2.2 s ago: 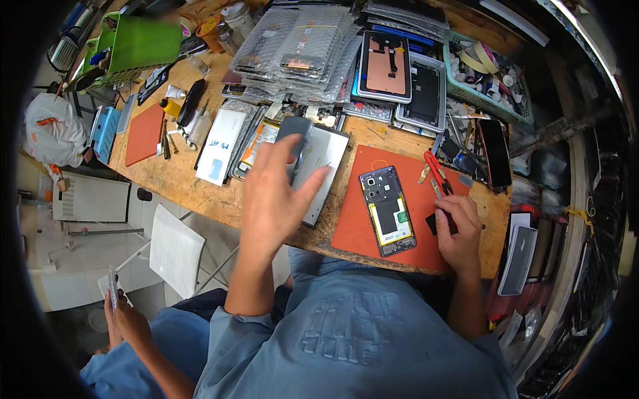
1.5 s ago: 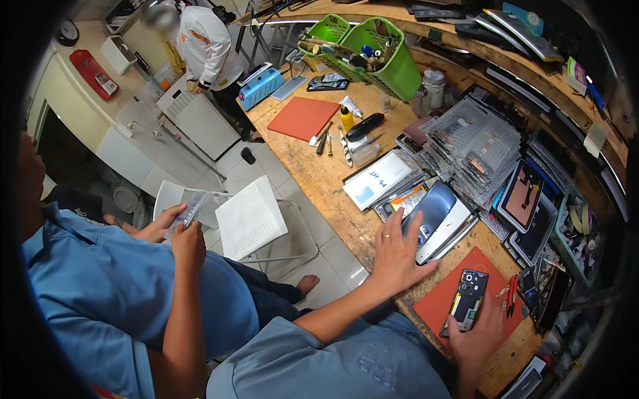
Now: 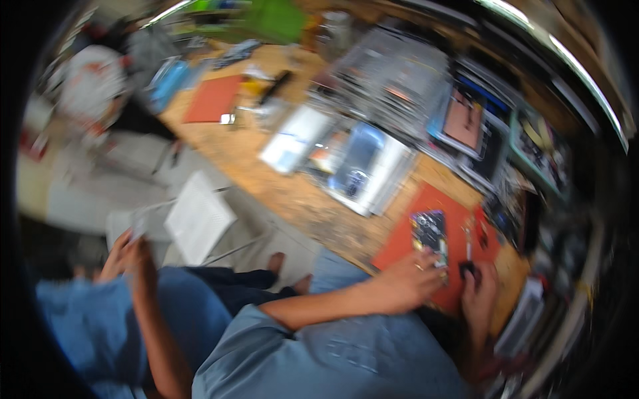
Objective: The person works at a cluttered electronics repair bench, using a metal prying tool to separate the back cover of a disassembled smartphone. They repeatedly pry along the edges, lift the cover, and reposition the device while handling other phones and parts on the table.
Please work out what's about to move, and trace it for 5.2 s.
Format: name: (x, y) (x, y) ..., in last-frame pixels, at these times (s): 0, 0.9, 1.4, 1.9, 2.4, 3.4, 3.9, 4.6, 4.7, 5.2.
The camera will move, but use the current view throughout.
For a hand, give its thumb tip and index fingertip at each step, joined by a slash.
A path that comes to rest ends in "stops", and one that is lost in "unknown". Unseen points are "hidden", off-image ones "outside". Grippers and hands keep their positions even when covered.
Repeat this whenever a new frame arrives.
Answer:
thin brass screwdriver: hidden hidden hidden hidden hidden (461, 263) (495, 278) (480, 288) (478, 291) (474, 288)
flat metal prying strip: (468, 242) (468, 242) (468, 242) (468, 242) (468, 242) (468, 242) (481, 252) (469, 256) (468, 257) (475, 262)
left hand: (425, 298)/(441, 278) (412, 298)/(428, 278) (370, 157)/(351, 125) (227, 19)/outside (181, 62)/(181, 61) (414, 279)/(421, 258) (451, 242)/(451, 239) (448, 256)/(449, 250) (451, 255)/(451, 250) (476, 227)/(476, 221)
right hand: (467, 274)/(471, 266) (467, 230)/(476, 218) (507, 218)/(513, 208) (529, 184)/(533, 178) (538, 199)/(534, 192) (461, 260)/(470, 243) (493, 271)/(507, 255) (478, 282)/(490, 274) (477, 284)/(487, 278) (476, 283)/(484, 279)

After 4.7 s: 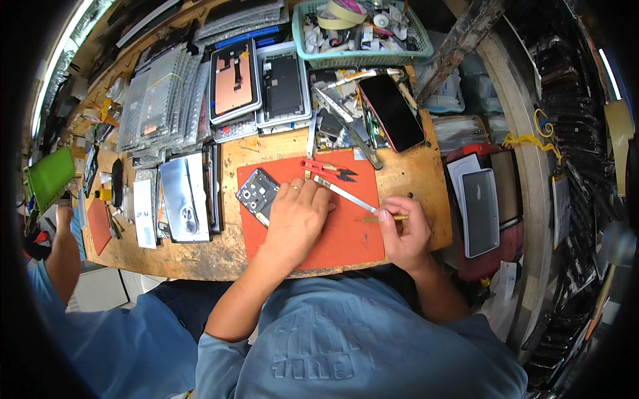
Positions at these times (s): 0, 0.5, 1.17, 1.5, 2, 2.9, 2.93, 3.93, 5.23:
red thread snips: (329, 170) (338, 174) (331, 155) (345, 135) stops
thin brass screwdriver: (385, 218) (374, 221) (368, 225) (372, 222) (361, 212) (328, 234) (328, 232) (322, 229) hidden
left hand: (328, 205)/(322, 201) (326, 164)/(319, 159) (319, 164)/(312, 134) (321, 115)/(319, 112) (228, 222)/(229, 214) (317, 207)/(318, 206) (308, 202)/(308, 202) (228, 171)/(232, 171) (271, 173)/(272, 171)
right hand: (379, 213)/(385, 200) (374, 215)/(378, 205) (364, 222)/(369, 210) (371, 216)/(374, 206) (353, 210)/(357, 203) (334, 235)/(329, 228) (333, 235)/(329, 227) (329, 232)/(323, 223) (322, 245)/(303, 227)

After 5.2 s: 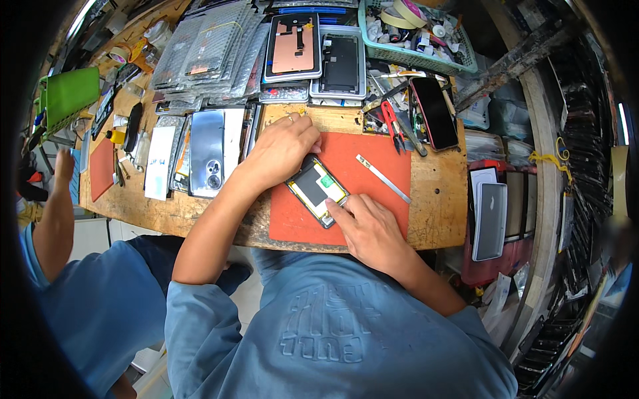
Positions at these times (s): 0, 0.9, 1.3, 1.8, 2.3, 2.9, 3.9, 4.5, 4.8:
disassembled smartphone with exposed battery: (313, 186) (311, 182) (310, 185) (310, 185) (309, 181) (309, 180) (330, 211) stops
left hand: (308, 144)/(310, 142) (288, 121)/(291, 116) (309, 152)/(307, 145) (304, 144)/(301, 137) (273, 95)/(274, 91) (281, 120)/(280, 117) (288, 156)/(287, 152) (343, 55)/(323, 58) (184, 181)/(187, 185)
right hand: (347, 225)/(332, 203) (339, 227)/(332, 204) (340, 226)/(332, 204) (340, 226)/(332, 205) (340, 225)/(332, 204) (341, 225)/(335, 203) (366, 243)/(368, 209) (356, 243)/(361, 212) (348, 248)/(354, 214)

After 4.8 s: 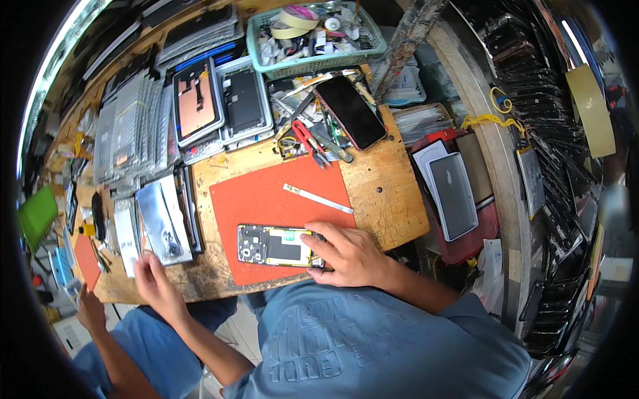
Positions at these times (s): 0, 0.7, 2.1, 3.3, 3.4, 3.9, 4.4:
disassembled smartphone with exposed battery: (281, 246) (267, 241) stops
black smartphone in red case: (350, 113) (350, 113) (234, 124) (228, 159) (233, 159) (251, 174) (247, 171)
left hand: (151, 258)/(155, 259) (166, 263)/(165, 255) (188, 127)/(219, 116) (178, 150)/(202, 136) (183, 149)/(207, 136) (202, 154)/(231, 144) (200, 154)/(227, 142)
right hand: (313, 271)/(304, 240) (306, 248)/(313, 239) (223, 159)/(234, 100) (259, 195)/(234, 126) (256, 185)/(240, 123) (270, 167)/(253, 119) (256, 178)/(248, 113)

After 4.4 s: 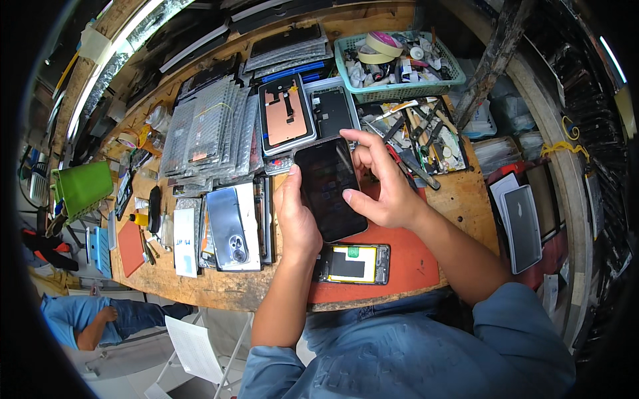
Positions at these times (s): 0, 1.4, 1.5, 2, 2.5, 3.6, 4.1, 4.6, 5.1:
left hand: (290, 164)/(318, 156) (296, 167)/(325, 163) (296, 168)/(325, 164) (302, 173)/(329, 168) (302, 173)/(333, 171) (288, 161)/(317, 156) (294, 165)/(321, 161) stops
right hand: (345, 196)/(345, 129) (360, 178)/(352, 137) (360, 178)/(354, 139) (361, 178)/(360, 142) (357, 175)/(360, 144) (346, 205)/(340, 131) (348, 193)/(348, 134) (351, 190)/(350, 135) (352, 181)/(351, 135)

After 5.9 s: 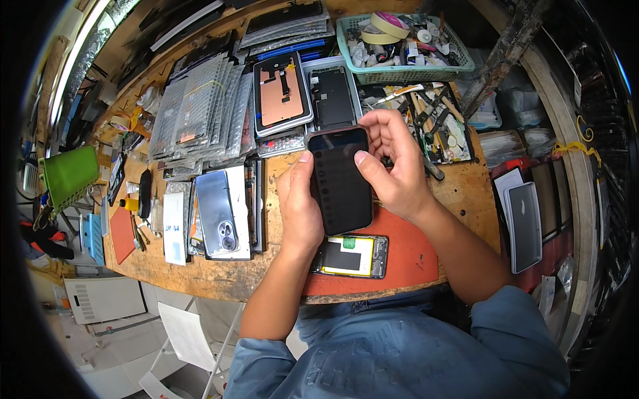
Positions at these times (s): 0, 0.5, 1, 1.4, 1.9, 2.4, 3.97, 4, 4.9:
black smartphone in red case: (340, 181) (331, 176) (328, 176) (337, 181) (342, 183) (345, 185) (317, 172) (317, 172) (444, 214)
left hand: (302, 152)/(331, 150) (286, 147)/(317, 145) (283, 146)/(315, 144) (294, 149)/(325, 148) (304, 153)/(334, 154) (307, 154)/(339, 159) (270, 146)/(300, 140) (270, 146)/(300, 140) (376, 291)/(385, 259)
right hand: (354, 157)/(359, 121) (350, 173)/(346, 116) (345, 181)/(345, 113) (366, 166)/(356, 120) (358, 156)/(365, 128) (356, 149)/(369, 129) (338, 173)/(324, 149) (343, 169)/(325, 150) (461, 196)/(449, 201)

